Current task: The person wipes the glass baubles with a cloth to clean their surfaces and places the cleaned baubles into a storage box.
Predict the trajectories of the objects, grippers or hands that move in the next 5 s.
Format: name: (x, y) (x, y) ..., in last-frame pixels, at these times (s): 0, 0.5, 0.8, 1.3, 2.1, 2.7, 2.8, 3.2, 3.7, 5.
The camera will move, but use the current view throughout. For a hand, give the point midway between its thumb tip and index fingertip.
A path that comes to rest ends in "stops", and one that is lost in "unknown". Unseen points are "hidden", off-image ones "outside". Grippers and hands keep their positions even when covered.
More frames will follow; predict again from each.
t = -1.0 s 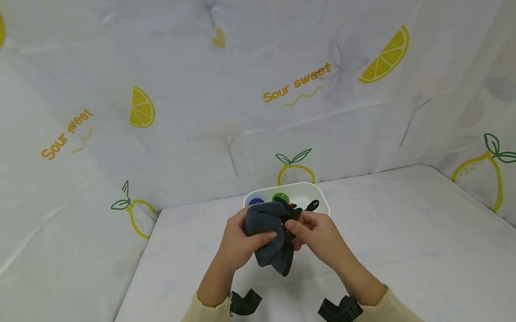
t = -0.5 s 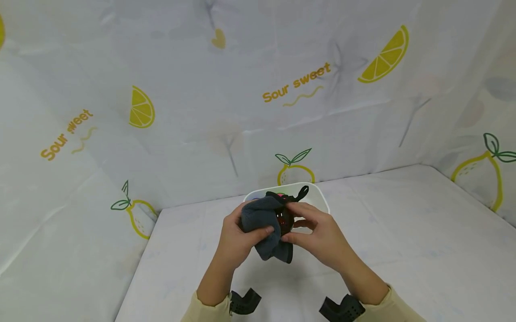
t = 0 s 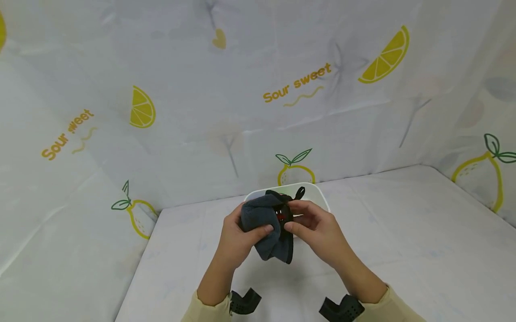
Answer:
dark blue-gray cloth: (265, 224) (269, 227) (267, 224) (269, 221) (272, 215) (273, 221) (273, 220) (270, 219) (270, 217) (252, 201)
red glass bauble: (283, 216) (287, 220) (285, 217) (287, 215) (289, 209) (291, 214) (290, 214) (287, 212) (289, 211) (293, 204)
left hand: (275, 216) (279, 218) (277, 215) (278, 218) (280, 218) (281, 223) (281, 224) (278, 220) (279, 221) (257, 205)
right hand: (292, 217) (294, 216) (290, 221) (293, 216) (297, 212) (298, 211) (297, 212) (294, 216) (298, 212) (301, 204)

